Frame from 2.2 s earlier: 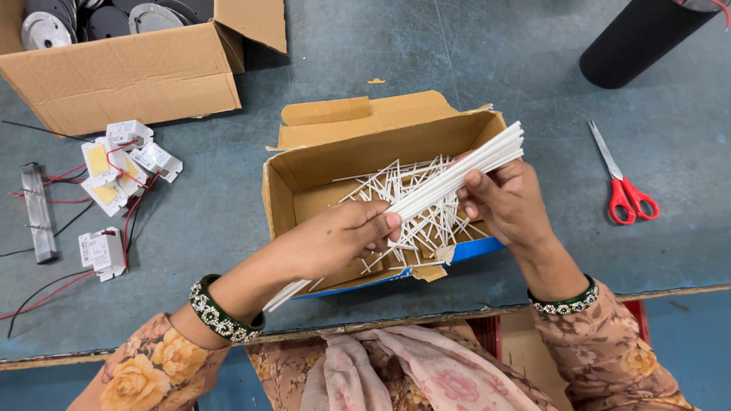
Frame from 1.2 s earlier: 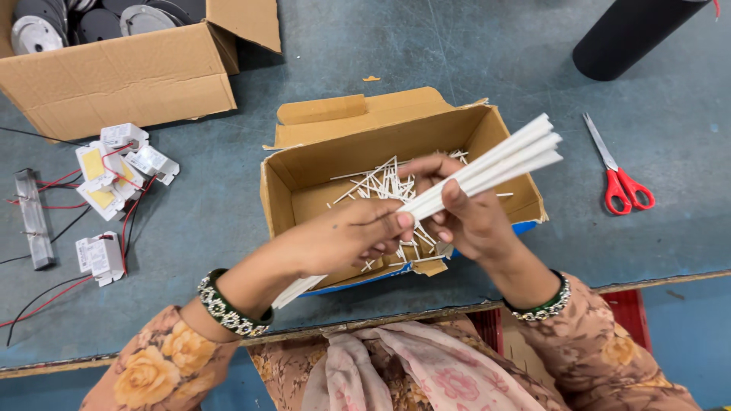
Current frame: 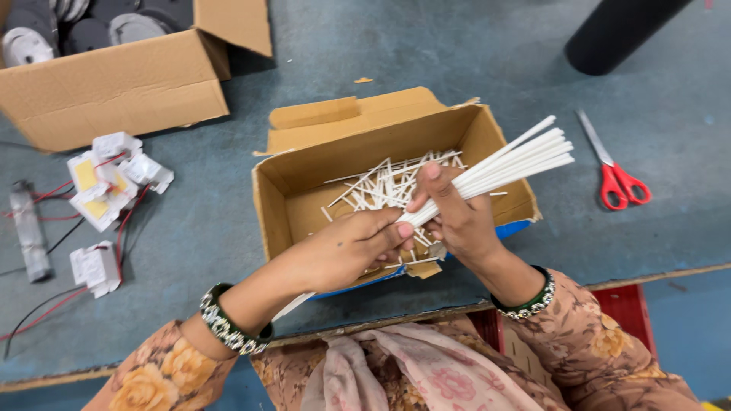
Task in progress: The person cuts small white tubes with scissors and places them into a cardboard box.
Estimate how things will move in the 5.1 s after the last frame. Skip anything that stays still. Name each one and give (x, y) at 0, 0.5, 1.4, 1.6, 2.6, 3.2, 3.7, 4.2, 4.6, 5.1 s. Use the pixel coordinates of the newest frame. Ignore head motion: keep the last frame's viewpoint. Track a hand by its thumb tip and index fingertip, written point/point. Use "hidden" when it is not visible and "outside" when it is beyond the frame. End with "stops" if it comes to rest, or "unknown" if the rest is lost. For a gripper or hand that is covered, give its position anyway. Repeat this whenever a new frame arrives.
bundle of long white tubes: (423, 213) (340, 213) (337, 215) (348, 210) (372, 240) (380, 242) (372, 235) (372, 243) (297, 303) (288, 308)
red-handled scissors: (610, 169) (608, 169) (630, 187) (440, 284) (401, 287) (405, 284) stops
left hand: (409, 227)/(406, 249) (327, 226)/(328, 254) (336, 222)/(338, 246) (346, 219)/(348, 247) (366, 246)/(364, 272) (377, 250)/(372, 277) (374, 241)/(370, 266) (380, 247)/(373, 270) (381, 249)/(371, 272) (384, 253)/(374, 275)
right hand: (433, 167)/(415, 206) (621, 169)/(628, 162) (626, 220)/(599, 208) (490, 347)/(436, 290) (409, 348)/(403, 299) (422, 349)/(408, 299) (408, 330)/(408, 299) (415, 336)/(413, 303) (418, 339)/(414, 306) (416, 342)/(417, 305)

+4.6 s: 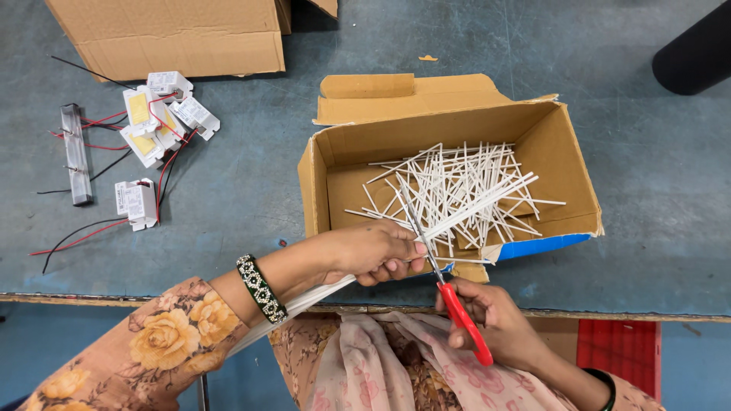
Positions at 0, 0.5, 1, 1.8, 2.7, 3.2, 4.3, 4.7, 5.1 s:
bundle of long white tubes: (331, 288) (321, 291) (323, 289) (234, 300) (432, 129) (443, 137) (441, 146) (477, 144) (485, 146)
red-handled scissors: (443, 285) (444, 285) (446, 290) (621, 224) stops
short white tube: hidden hidden hidden hidden (448, 178) (441, 164) hidden hidden hidden
left hand: (425, 250)/(410, 271) (427, 254)/(412, 275) (431, 259)/(414, 280) (276, 234)/(285, 257) (438, 130)/(436, 154) (452, 140)/(461, 159) (455, 151)/(464, 171) (482, 153)/(479, 175) (504, 152)/(489, 171)
right hand: (444, 346)/(443, 311) (441, 349)/(445, 311) (443, 345)/(447, 314) (623, 235)/(630, 232) (444, 188)/(440, 188) (435, 179)/(432, 181) (425, 178)/(424, 164) (421, 179)/(410, 173) (427, 176)/(414, 179)

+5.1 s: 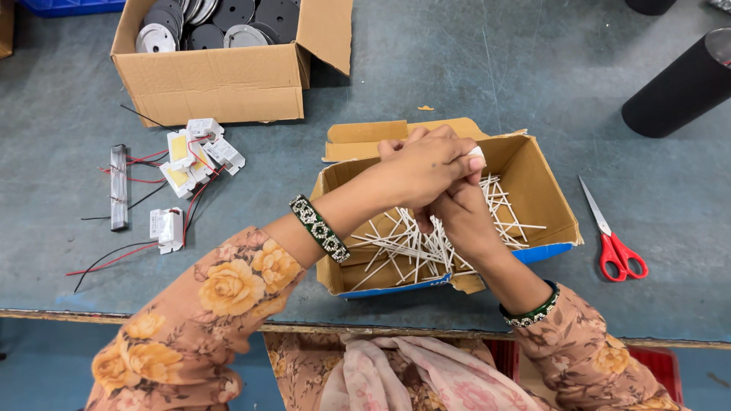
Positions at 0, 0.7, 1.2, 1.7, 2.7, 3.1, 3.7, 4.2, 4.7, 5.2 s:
bundle of long white tubes: (473, 156) (418, 206) (419, 208) (421, 213) (423, 220) (398, 212) (384, 216) (393, 209) (419, 232) (417, 246)
red-handled scissors: (608, 236) (608, 236) (608, 236) (608, 236) (608, 236) (605, 239) (602, 242) (668, 246) (454, 295) (438, 294)
left hand: (488, 157)/(477, 176) (403, 199)/(411, 232) (410, 208)/(419, 225) (411, 214)/(417, 242) (415, 226)/(410, 249) (393, 221)/(387, 238) (384, 222)/(378, 240) (392, 215)/(386, 236) (420, 239)/(409, 260) (416, 255)/(410, 271)
right hand: (426, 184)/(415, 188) (472, 177)/(453, 182) (482, 170)/(460, 180) (482, 176)/(460, 186) (486, 180)/(463, 191) (563, 187)/(552, 171) (605, 269)/(629, 259) (672, 282)/(646, 256) (462, 347)/(438, 304) (425, 352)/(432, 306)

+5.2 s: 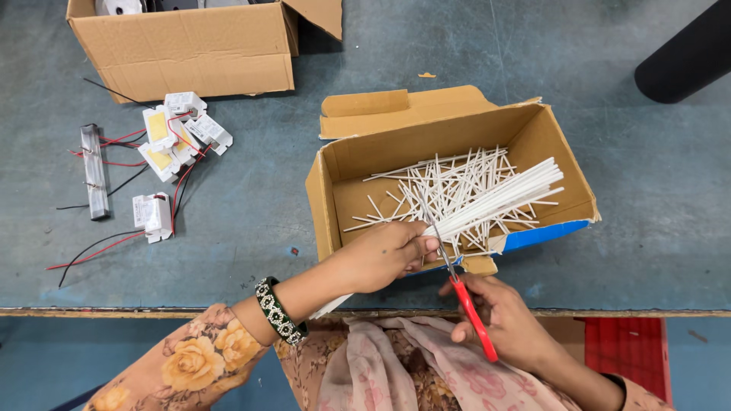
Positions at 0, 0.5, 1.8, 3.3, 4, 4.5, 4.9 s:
bundle of long white tubes: (434, 233) (433, 226) (439, 242) (358, 228) (383, 260) (359, 235) (362, 227)
red-handled scissors: (456, 281) (461, 278) (467, 280) (642, 216) stops
left hand: (434, 242)/(426, 259) (438, 231)/(431, 254) (451, 249)/(437, 272) (415, 165)/(419, 190) (439, 191)/(444, 217) (404, 167)/(421, 187) (391, 141)/(400, 164)
right hand: (445, 341)/(447, 292) (446, 329)/(460, 299) (454, 340)/(470, 303) (621, 229)/(625, 207) (450, 211)/(457, 201) (456, 199)/(466, 191) (424, 191)/(431, 187)

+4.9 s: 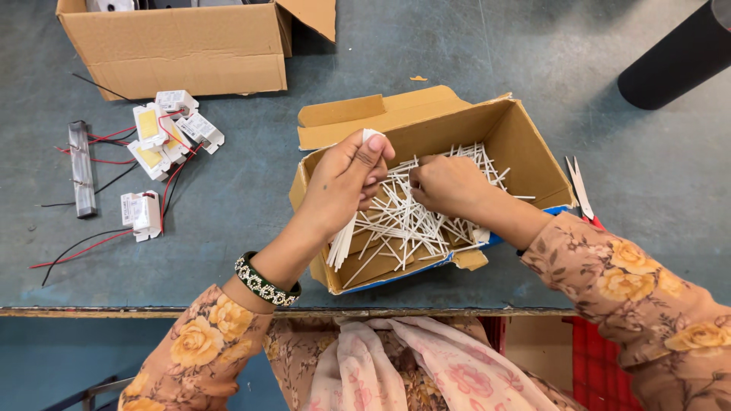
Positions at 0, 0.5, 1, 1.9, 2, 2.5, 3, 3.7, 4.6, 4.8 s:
bundle of long white tubes: (348, 223) (387, 219) (399, 227) (400, 230) (402, 231) (405, 228) (396, 232) (410, 224) (440, 199) (442, 202)
short white tube: hidden (433, 172) (436, 170) (454, 169) (462, 165) hidden hidden hidden hidden hidden
left hand: (377, 138)/(386, 161) (405, 140)/(416, 164) (429, 155)/(440, 174) (436, 160)/(453, 184) (438, 161)/(453, 184) (437, 160)/(449, 182) (453, 175)/(454, 145) (450, 180)/(464, 197) (407, 208)/(423, 239) (410, 217)/(419, 246)
right hand: (412, 190)/(419, 187) (440, 174)/(439, 166) (446, 167)/(452, 152) (462, 166)/(452, 147) (469, 167)/(458, 143) (460, 178)/(452, 155) (474, 196)/(454, 148) (472, 179)/(463, 173) (523, 140)/(514, 135) (521, 141)/(513, 135)

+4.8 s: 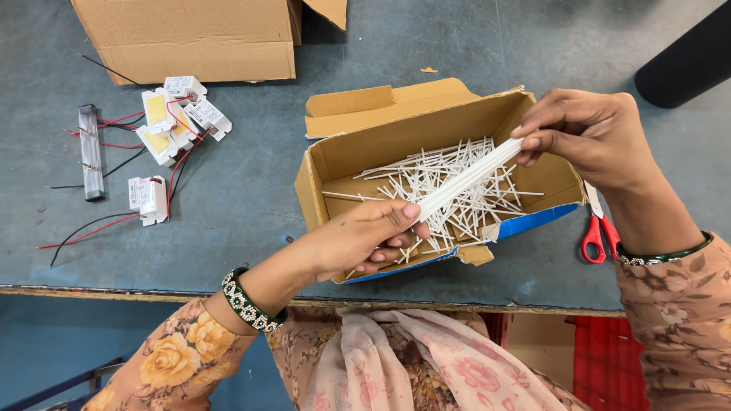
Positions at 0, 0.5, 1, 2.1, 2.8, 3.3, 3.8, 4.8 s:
bundle of long white tubes: (445, 194) (449, 192) (459, 192) (410, 167) (443, 162) (460, 189) (456, 196) (469, 206)
red-handled scissors: (598, 217) (598, 217) (598, 217) (589, 219) (637, 253) (452, 284) (448, 279) (456, 276)
left hand: (412, 208)/(420, 238) (417, 212)/(415, 243) (426, 220)/(410, 249) (371, 208)/(369, 232) (401, 203)/(399, 229) (420, 226)/(411, 254) (419, 230)/(407, 257) (430, 234)/(416, 262)
right hand: (529, 134)/(521, 128) (524, 137)/(516, 130) (529, 141)/(521, 137) (588, 250)/(626, 223) (644, 315)/(602, 262) (466, 352)/(441, 283) (440, 330)/(448, 296) (461, 332)/(457, 291)

